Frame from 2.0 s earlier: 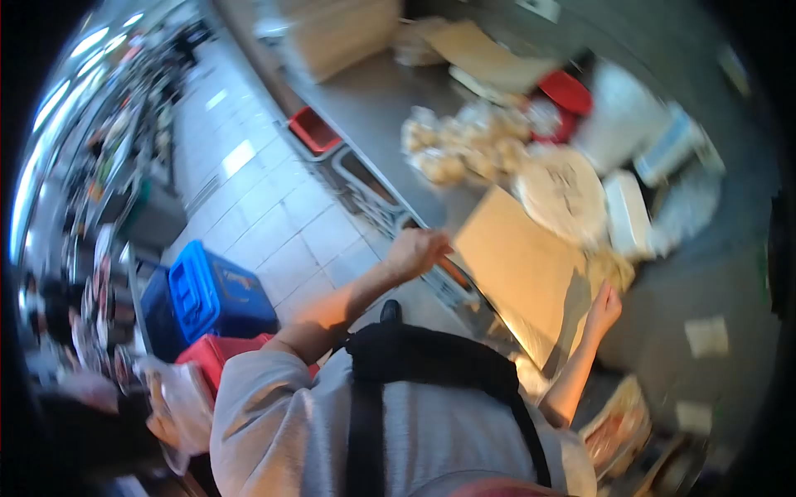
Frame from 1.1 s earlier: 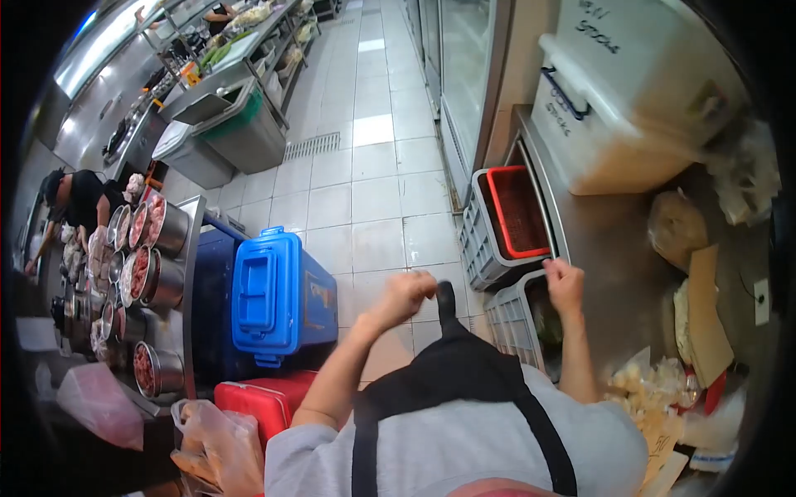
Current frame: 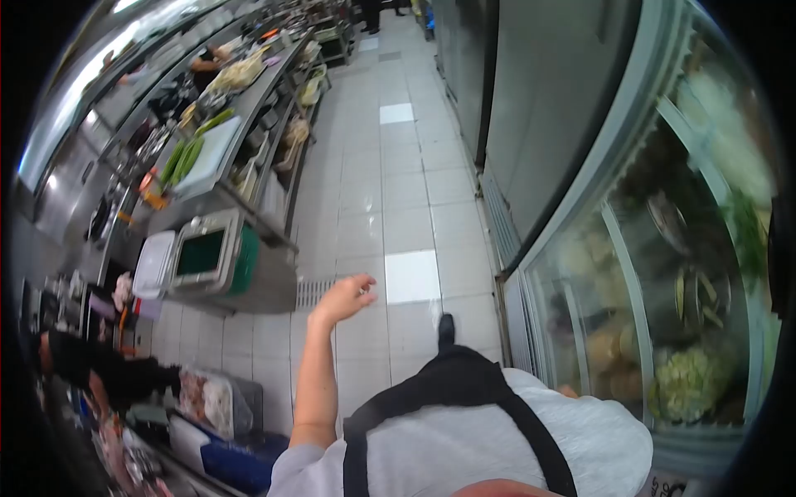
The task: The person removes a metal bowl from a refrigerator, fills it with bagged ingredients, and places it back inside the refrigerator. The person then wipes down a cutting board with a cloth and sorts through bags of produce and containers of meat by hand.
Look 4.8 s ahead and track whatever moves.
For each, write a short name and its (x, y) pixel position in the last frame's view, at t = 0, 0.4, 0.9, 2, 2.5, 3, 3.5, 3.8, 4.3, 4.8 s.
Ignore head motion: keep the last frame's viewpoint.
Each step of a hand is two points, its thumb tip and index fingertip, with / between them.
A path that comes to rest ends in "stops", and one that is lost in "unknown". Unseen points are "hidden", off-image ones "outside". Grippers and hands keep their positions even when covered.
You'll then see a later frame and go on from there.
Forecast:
grey refrigerator door: hidden (444, 26) (444, 26) (444, 26) outside outside outside stops
left hand: (371, 291)/(368, 276) (339, 151)/(339, 145) (327, 73)/(327, 73) outside outside outside outside outside outside outside
right hand: (550, 389)/(550, 391) (485, 208)/(488, 210) (449, 142)/(452, 145) (434, 70)/(436, 73) (450, 75)/(448, 76) (426, 34)/(427, 35) (420, 24)/(419, 25) (430, 7)/(431, 8) outside outside

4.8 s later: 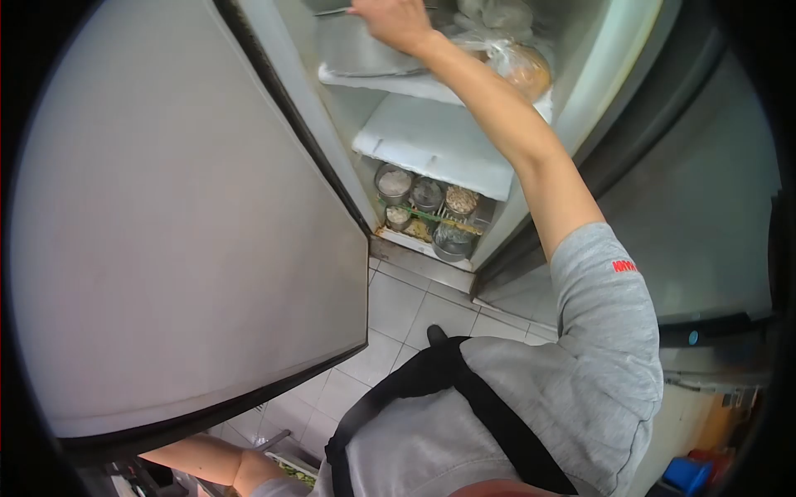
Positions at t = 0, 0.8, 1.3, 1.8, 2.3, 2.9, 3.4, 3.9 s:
metal bowl: (371, 40) outside outside outside outside hidden hidden hidden
grey refrigerator door: (187, 230) (369, 482) (537, 335) hidden hidden hidden hidden hidden
right hand: (362, 8)/(370, 8) (568, 446)/(588, 452) outside unknown

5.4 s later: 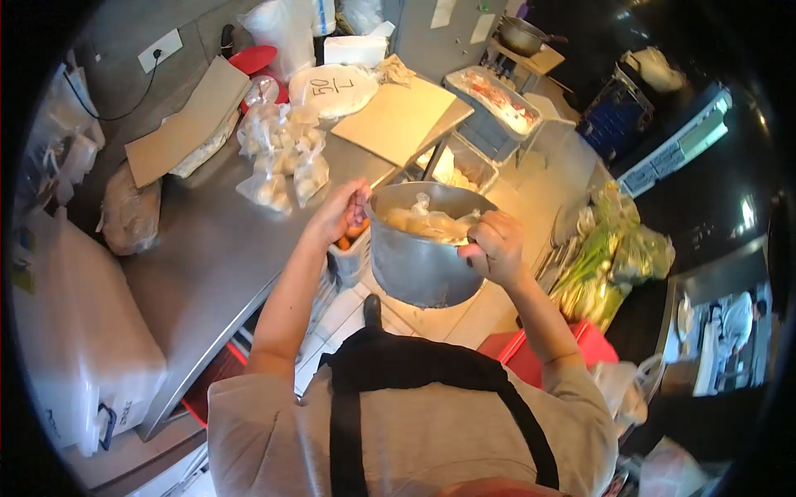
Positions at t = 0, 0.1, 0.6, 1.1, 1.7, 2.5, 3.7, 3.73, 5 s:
metal bowl: (429, 246) (434, 204) (426, 103) (370, 110) (379, 88) (401, 38) (223, 252) (225, 249) (232, 233)
flat brown cardboard sheet: (396, 118) (396, 118) (394, 102) (391, 137) stops
bunch of bagged pale food balls: hidden hidden hidden hidden hidden (289, 155) (289, 155) (282, 154) (240, 229)
left hand: (369, 183)/(365, 194) (374, 157)/(374, 164) (390, 154)/(390, 143) (373, 168)/(364, 157) (374, 167)/(364, 157) (377, 118)/(362, 89) (206, 296)/(208, 305) (209, 293)/(209, 302) (223, 277)/(215, 283)
right hand: (453, 251)/(476, 238) (455, 208)/(476, 197) (443, 80)/(450, 83) (397, 92)/(385, 98) (405, 70)/(388, 74) (431, 25)/(412, 23) (271, 142)/(251, 130) (270, 143)/(253, 134) (273, 163)/(261, 171)

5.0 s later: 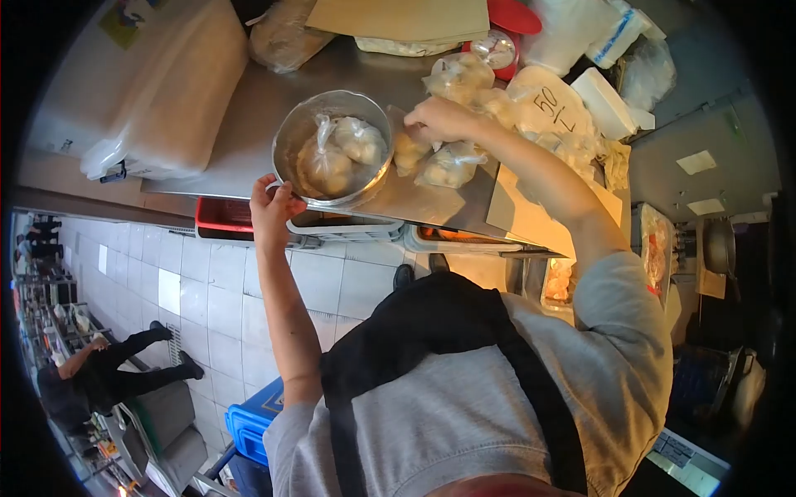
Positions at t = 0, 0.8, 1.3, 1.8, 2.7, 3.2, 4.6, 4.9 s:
metal bowl: (332, 149) (337, 150) (344, 161) (344, 150) (343, 152) (346, 160) (347, 152) (348, 151)
pair of bags of pale food balls: (429, 159) (448, 123) (328, 140) (345, 164) stops
bunch of bagged pale food balls: hidden hidden (487, 115) (487, 115) (483, 111) (348, 125) (339, 125) (339, 125)
right hand: (430, 127)/(414, 120) (434, 74)/(433, 78) (331, 109)/(328, 108) (491, 107)/(471, 84) (482, 103)/(478, 101) (339, 90)/(338, 83) (449, 96)/(449, 61) (445, 80)/(446, 67)

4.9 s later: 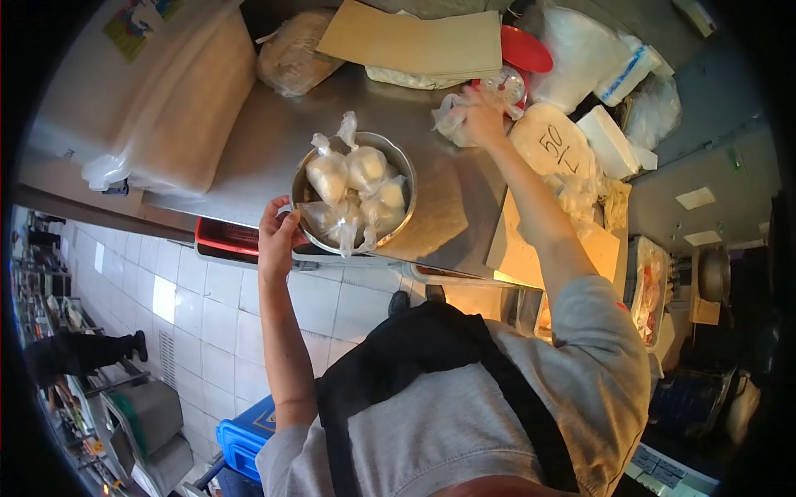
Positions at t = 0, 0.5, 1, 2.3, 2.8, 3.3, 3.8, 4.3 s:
metal bowl: (354, 193) (352, 193) (365, 197) (370, 193) (384, 190) stops
pair of bags of pale food balls: (465, 119) (461, 122) (386, 194) (394, 203) (394, 203) (394, 203) (394, 203) hidden
small bag of pale food balls: hidden hidden hidden (431, 120) (413, 165) stops
small bag of pale food balls: hidden hidden hidden hidden (571, 189) (474, 128) (367, 140) (367, 140)
left hand: (296, 208)/(294, 197) (296, 206)/(294, 196) (349, 222)/(311, 181) (318, 190)/(310, 170) (363, 182)/(342, 147) (354, 195)/(358, 176) (333, 194)/(338, 185) (383, 227)/(384, 176)
right hand: (454, 119)/(455, 105) (467, 90)/(476, 92) (384, 165)/(399, 144) (449, 122)/(435, 100) (564, 181)/(591, 163) (472, 128)/(472, 91) (485, 162)/(493, 130) (540, 232)/(543, 204)

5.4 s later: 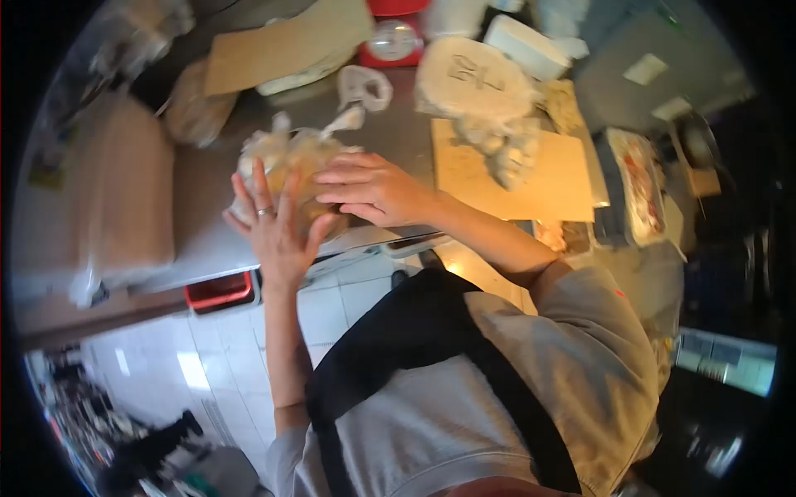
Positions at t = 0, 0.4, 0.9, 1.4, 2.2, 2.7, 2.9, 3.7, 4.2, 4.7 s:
small bag of pale food balls: (512, 165) (510, 151) (324, 153) (278, 196) hidden hidden hidden hidden hidden hidden
small bag of pale food balls: hidden (478, 130) (478, 130) (484, 125) (264, 188) hidden hidden hidden hidden hidden
small bag of pale food balls: hidden hidden hidden hidden (518, 126) (270, 165) (270, 145) hidden hidden hidden
small bag of pale food balls: hidden hidden hidden hidden (477, 132) (477, 132) (477, 132) (472, 135) (303, 92) (226, 181)
left hand: (332, 208)/(294, 166) (319, 192)/(284, 163) (296, 227)/(199, 197) (290, 207)/(248, 174) (265, 208)/(227, 183) (284, 221)/(224, 187) (280, 223)/(222, 186) (300, 173)/(272, 134) (214, 196)/(210, 171) (242, 206)/(220, 189)
right hand: (361, 193)/(345, 178) (495, 166)/(523, 132) (360, 173)/(357, 110) (460, 136)/(476, 98) (511, 83)/(514, 87) (265, 153)/(252, 142) (261, 140)/(252, 120) (467, 137)/(481, 118) (328, 100)/(322, 60) (277, 182)/(248, 146)

